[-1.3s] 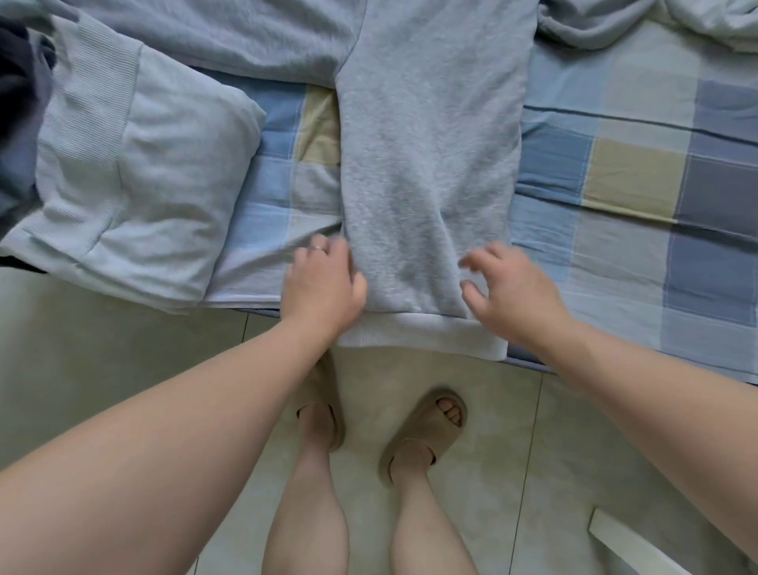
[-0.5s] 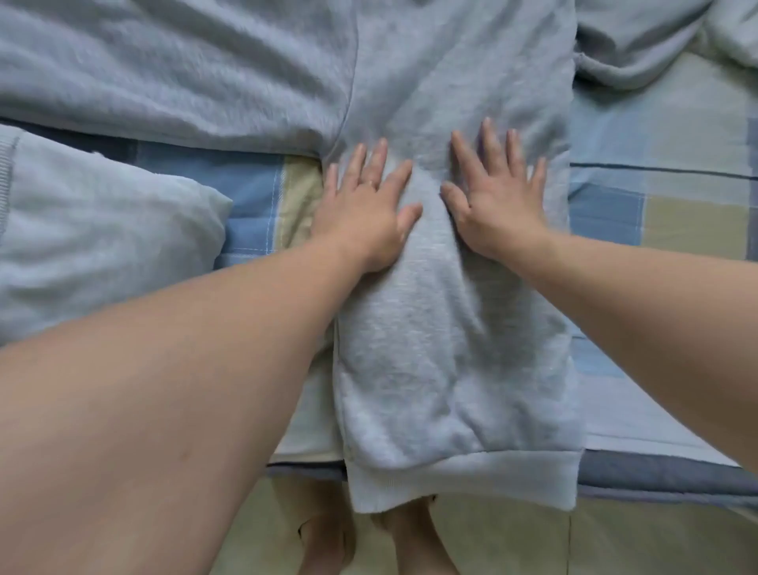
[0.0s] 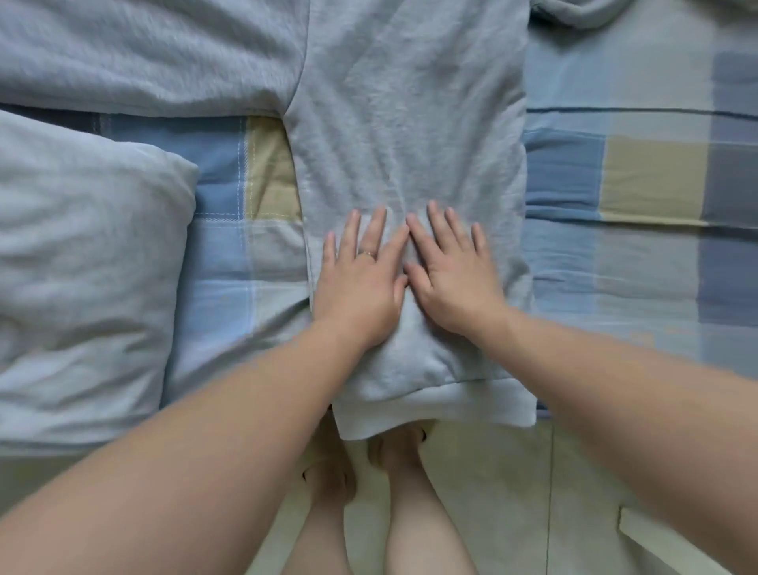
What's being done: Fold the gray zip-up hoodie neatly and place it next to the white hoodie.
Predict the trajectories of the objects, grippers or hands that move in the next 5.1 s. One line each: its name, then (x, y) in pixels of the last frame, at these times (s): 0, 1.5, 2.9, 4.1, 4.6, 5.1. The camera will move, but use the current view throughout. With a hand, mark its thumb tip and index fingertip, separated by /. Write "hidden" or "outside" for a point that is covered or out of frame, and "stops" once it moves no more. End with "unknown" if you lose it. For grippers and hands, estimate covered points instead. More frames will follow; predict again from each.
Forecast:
gray zip-up hoodie: (409, 154) outside outside (426, 101) (415, 117) (416, 140)
left hand: (404, 266)/(401, 217) outside outside outside (401, 38)/outside (415, 94)/(399, 38)
right hand: (409, 265)/(413, 217) (41, 9)/outside outside (432, 1)/outside (423, 52)/outside (437, 110)/(452, 54)

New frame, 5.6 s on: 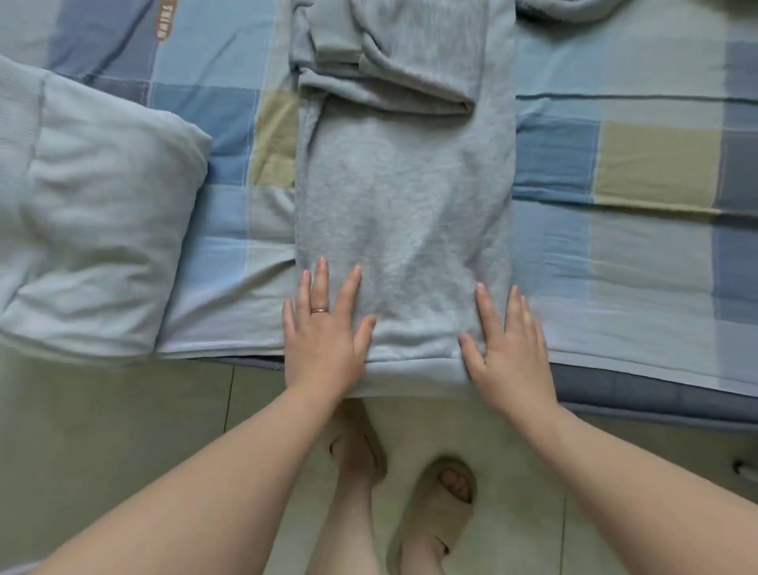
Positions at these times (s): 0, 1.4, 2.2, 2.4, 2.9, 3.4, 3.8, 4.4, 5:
gray zip-up hoodie: (403, 142) outside (390, 192) (405, 204) (404, 223) (403, 201) outside (411, 159) (412, 166)
left hand: (370, 317)/(351, 267) outside (274, 57)/(278, 44) (339, 91)/(337, 120) (389, 198)/(359, 145) (334, 157)/(318, 190) outside (330, 150)/(264, 132) (405, 162)/(411, 134)
right hand: (462, 332)/(482, 286) outside (533, 17)/(516, 42) (485, 75)/(496, 112) (450, 188)/(509, 146) (483, 170)/(489, 184) outside (505, 149)/(504, 183) (423, 179)/(435, 133)

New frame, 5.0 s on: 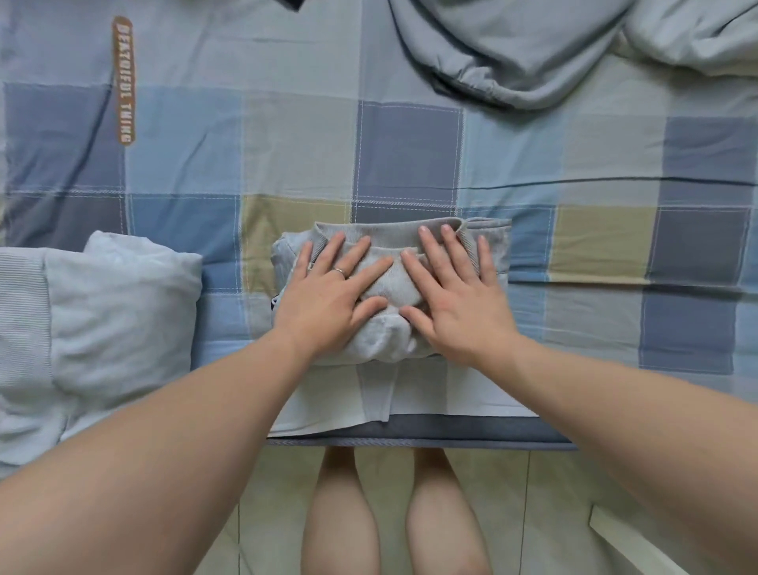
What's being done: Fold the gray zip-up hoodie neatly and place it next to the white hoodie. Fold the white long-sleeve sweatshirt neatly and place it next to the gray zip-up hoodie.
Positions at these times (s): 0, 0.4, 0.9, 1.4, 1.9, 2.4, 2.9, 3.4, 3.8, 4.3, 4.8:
gray zip-up hoodie: (393, 288) (388, 288) (383, 287) (391, 287) (121, 308) (42, 383) (20, 383) (58, 361) outside (7, 404) (7, 404)
left hand: (388, 295)/(390, 252) (371, 281)/(366, 232) (326, 251)/(296, 220) (317, 236)/(284, 256) outside outside/(16, 497) (57, 421)/outside (72, 392)/(20, 383) (41, 416)/outside outside unknown
right hand: (404, 302)/(411, 249) (401, 289)/(417, 232) (436, 247)/(489, 224) (444, 250)/(468, 245) (28, 146)/(123, 118) outside outside (33, 338)/outside outside outside unknown

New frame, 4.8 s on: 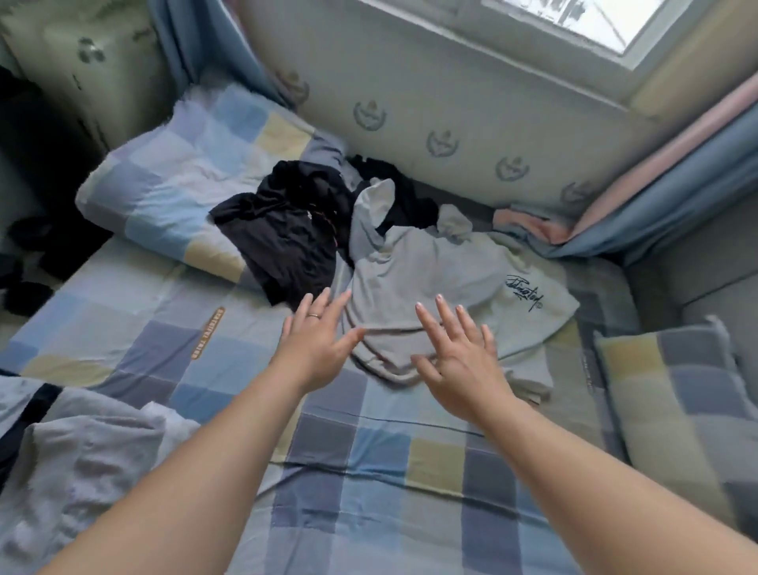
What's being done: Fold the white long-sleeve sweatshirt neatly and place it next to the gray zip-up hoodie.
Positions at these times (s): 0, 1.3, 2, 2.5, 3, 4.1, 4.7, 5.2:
white long-sleeve sweatshirt with black lettering: (527, 311) (503, 349) (521, 312) (548, 315) (540, 325) (515, 366) (476, 395) (501, 413)
left hand: (360, 324)/(349, 288) (459, 371)/(470, 357) (558, 282)/(555, 285) outside outside outside outside outside
right hand: (413, 351)/(419, 301) (482, 381)/(489, 364) (603, 311)/(593, 322) outside unknown

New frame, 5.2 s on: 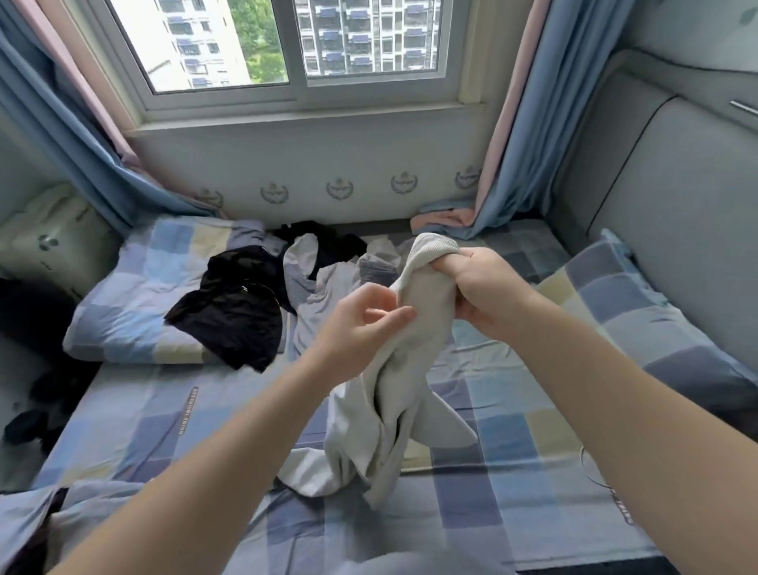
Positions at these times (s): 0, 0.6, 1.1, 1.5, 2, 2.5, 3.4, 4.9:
white long-sleeve sweatshirt with black lettering: (397, 379) (417, 389) (408, 364) (448, 383) (416, 402) (409, 379) (467, 384) (456, 382)
left hand: (414, 313)/(400, 311) (396, 280)/(391, 299) (371, 226)/(389, 244) (408, 324)/(407, 335) (433, 244)/(435, 266) (353, 210)/(357, 230) (396, 315)/(386, 326) (447, 315)/(447, 322)
right hand: (428, 255)/(416, 267) (450, 292)/(452, 276) (430, 308)/(446, 345) (469, 274)/(473, 312) (430, 343)/(443, 320) (459, 340)/(467, 374) (573, 256)/(545, 269) (487, 227)/(459, 236)

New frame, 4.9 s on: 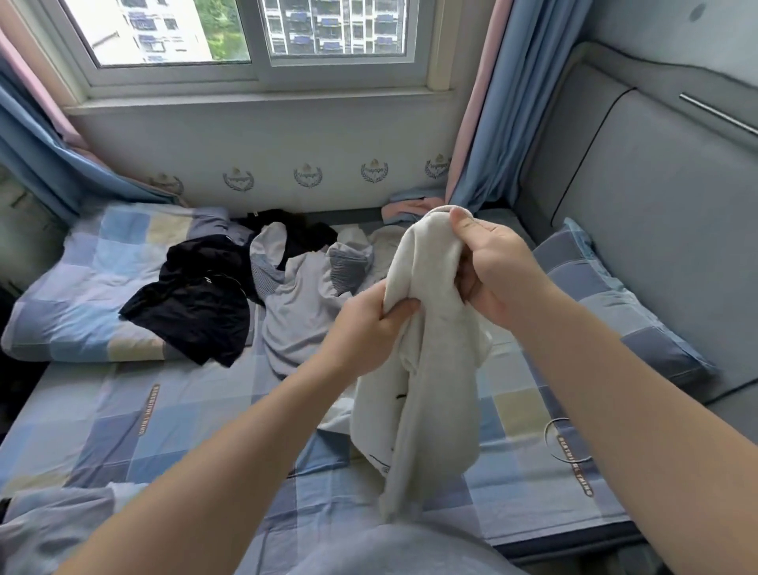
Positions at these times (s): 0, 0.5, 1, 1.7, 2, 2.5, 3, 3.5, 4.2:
white long-sleeve sweatshirt with black lettering: (420, 368) (342, 368) (410, 365) (412, 387) (397, 382) (432, 384) (376, 374) (421, 371) (405, 332)
left hand: (412, 300)/(411, 307) (335, 230)/(333, 256) (384, 256)/(396, 281) (397, 329)/(387, 315) (322, 305)/(330, 301) (383, 302)/(379, 308) (360, 253)/(375, 259) (433, 334)/(404, 331) (360, 263)/(366, 289)
right hand: (451, 209)/(423, 219) (397, 324)/(399, 347) (429, 248)/(401, 271) (442, 261)/(444, 309) (444, 251)/(440, 300) (465, 252)/(450, 293) (405, 373)/(405, 379) (443, 237)/(435, 257) (490, 246)/(461, 252)

